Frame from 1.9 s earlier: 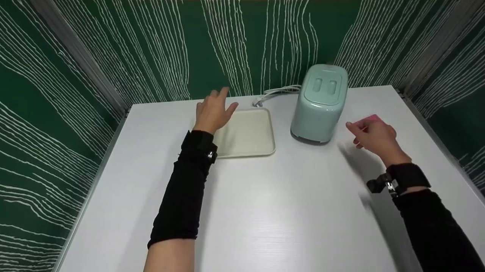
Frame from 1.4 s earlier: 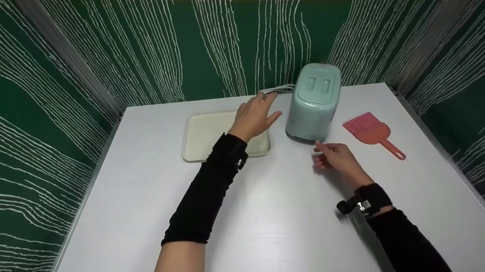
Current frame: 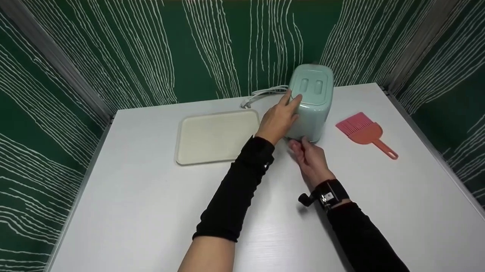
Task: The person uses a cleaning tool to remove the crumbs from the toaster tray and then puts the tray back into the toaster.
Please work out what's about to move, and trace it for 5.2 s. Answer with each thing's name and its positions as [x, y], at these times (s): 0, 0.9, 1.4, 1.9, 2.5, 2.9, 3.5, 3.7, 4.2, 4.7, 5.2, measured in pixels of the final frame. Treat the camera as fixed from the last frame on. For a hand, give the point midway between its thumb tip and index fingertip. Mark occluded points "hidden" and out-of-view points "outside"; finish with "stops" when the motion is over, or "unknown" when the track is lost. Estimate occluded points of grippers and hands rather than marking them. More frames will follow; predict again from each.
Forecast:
grey metal crumb tray: hidden [293, 141] [293, 142] [294, 144] [294, 146] [294, 146] [294, 146] [294, 147] [294, 148] stops
right hand: [309, 137] [308, 140] [308, 143] [307, 145] [307, 146] [307, 145] [306, 144] [306, 145] [306, 147] [304, 151] [304, 153]

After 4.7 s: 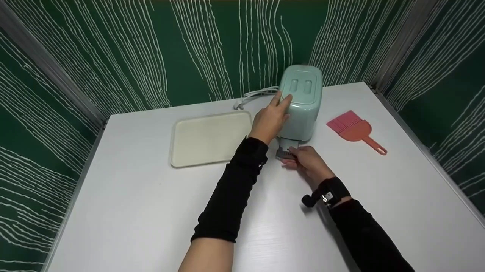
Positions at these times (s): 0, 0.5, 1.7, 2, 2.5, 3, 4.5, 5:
grey metal crumb tray: [287, 149] [287, 150] [288, 153] [288, 154] [288, 156] [288, 158] [279, 155] [276, 152]
left hand: [300, 104] [300, 104] [300, 104] [300, 104] [300, 104] [300, 104] [298, 102] [287, 100]
right hand: [297, 150] [297, 152] [297, 158] [297, 160] [298, 163] [298, 168] [291, 170] [289, 166]

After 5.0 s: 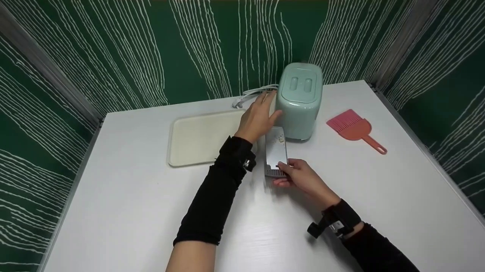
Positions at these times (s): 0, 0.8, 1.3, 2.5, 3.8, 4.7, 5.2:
grey metal crumb tray: [276, 151] [270, 146] [267, 143] [248, 136] [242, 137] [229, 136] [226, 136]
left hand: [287, 99] [264, 106] [258, 117] [254, 144] [248, 149] [235, 148] [231, 147]
right hand: [288, 166] [281, 160] [278, 156] [259, 150] [253, 152] [280, 133] [323, 127]

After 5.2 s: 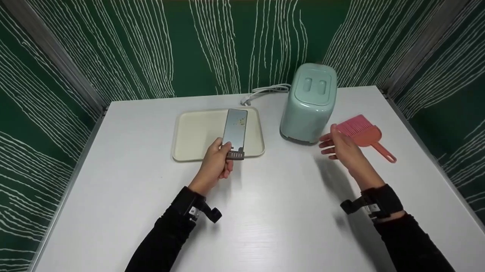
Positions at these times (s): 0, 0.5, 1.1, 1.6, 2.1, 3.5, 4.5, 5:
grey metal crumb tray: [235, 134] [234, 134] [233, 134] [232, 135] [233, 136] [227, 137] [217, 134] [214, 132]
pink and orange hand brush: [365, 134] [365, 134] [364, 134] [365, 135] [365, 137] [368, 131] [369, 96] [358, 88]
left hand: [239, 145] [239, 146] [237, 146] [237, 147] [236, 148] [228, 147] [221, 142] [216, 140]
right hand: [335, 131] [383, 130] [388, 143] [386, 150] [383, 154] [387, 141] [384, 111] [376, 103]

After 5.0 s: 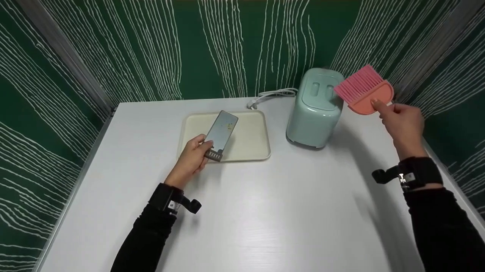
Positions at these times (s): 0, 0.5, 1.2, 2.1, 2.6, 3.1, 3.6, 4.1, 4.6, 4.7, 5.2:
grey metal crumb tray: [221, 134] [218, 133] [217, 130] [213, 143] [213, 145] [211, 144] [210, 145] [209, 145] [210, 140] stops
pink and orange hand brush: [368, 94] [332, 89] [269, 109] [236, 124] [235, 126] [233, 126] [231, 126] [231, 126] [234, 127] stops
left hand: [222, 142] [218, 141] [217, 136] [222, 133] [224, 132] [225, 132] [224, 132] [221, 132] [218, 137] stops
right hand: [385, 109] [352, 104] [296, 118] [260, 132] [260, 133] [257, 133] [255, 132] [255, 133] [258, 132] stops

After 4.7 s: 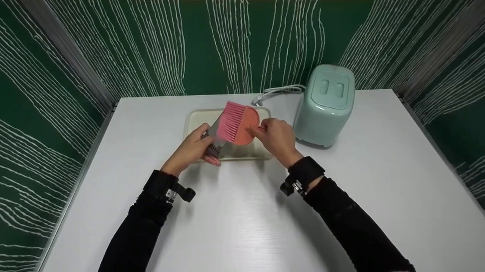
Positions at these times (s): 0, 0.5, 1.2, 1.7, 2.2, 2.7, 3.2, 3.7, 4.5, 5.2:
grey metal crumb tray: [216, 138] [218, 136] [220, 135] [220, 137] [221, 139] [221, 139] [218, 142] [213, 153] [213, 144] [219, 139]
pink and orange hand brush: [241, 125] [243, 125] [250, 125] [253, 124] [257, 121] [263, 118] [247, 123] [233, 133] [240, 136] [251, 130]
right hand: [266, 131] [267, 131] [272, 131] [276, 129] [279, 126] [285, 124] [273, 130] [259, 138] [264, 139] [275, 134]

